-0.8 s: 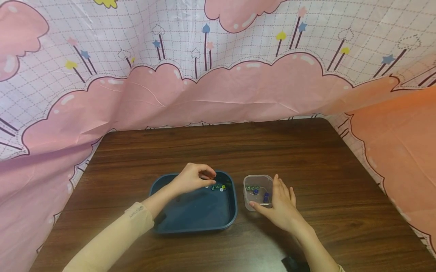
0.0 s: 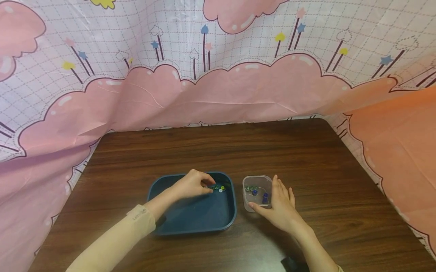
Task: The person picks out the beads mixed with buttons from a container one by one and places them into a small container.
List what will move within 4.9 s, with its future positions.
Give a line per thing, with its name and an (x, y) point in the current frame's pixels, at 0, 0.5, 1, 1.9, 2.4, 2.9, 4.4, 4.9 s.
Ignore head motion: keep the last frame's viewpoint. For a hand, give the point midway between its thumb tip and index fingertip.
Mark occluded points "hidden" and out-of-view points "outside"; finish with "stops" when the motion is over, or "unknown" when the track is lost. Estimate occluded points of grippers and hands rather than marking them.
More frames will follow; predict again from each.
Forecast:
green glass bead: (212, 188) (212, 188) (212, 192) (214, 193) (217, 186) (224, 182) (243, 180) (247, 179)
left hand: (217, 188) (218, 190) (218, 193) (219, 194) (222, 186) (228, 182) (246, 180) (250, 179)

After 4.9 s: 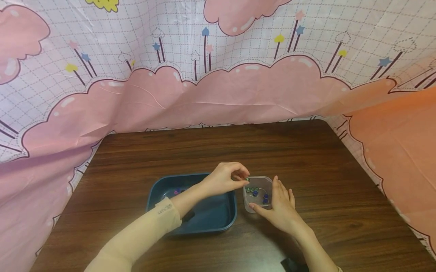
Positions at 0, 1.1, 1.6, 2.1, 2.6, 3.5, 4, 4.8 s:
green glass bead: (247, 179) (260, 184) (260, 182) (258, 199) hidden hidden hidden hidden
left hand: (250, 179) (263, 183) (263, 182) (258, 179) (252, 176) (237, 173) (230, 175) (222, 181)

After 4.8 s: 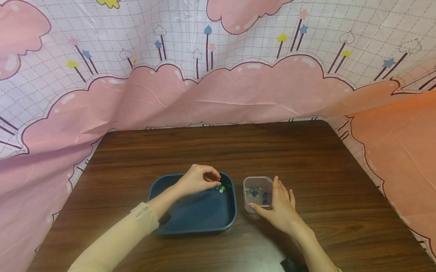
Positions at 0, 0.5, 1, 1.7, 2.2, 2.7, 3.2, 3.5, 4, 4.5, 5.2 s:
green glass bead: (217, 188) (217, 188) (217, 188) (217, 188) (217, 191) (218, 190) (219, 181) (221, 179) (228, 171) (238, 170) (253, 171)
left hand: (223, 181) (222, 184) (223, 186) (223, 189) (222, 192) (223, 191) (223, 181) (225, 179) (233, 171) (242, 170) (258, 171)

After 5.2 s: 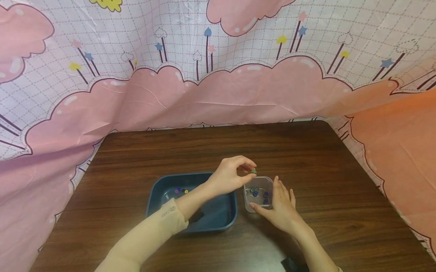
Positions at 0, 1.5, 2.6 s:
green glass bead: (253, 172) (264, 178) (261, 199)
left hand: (258, 171) (267, 177) unknown

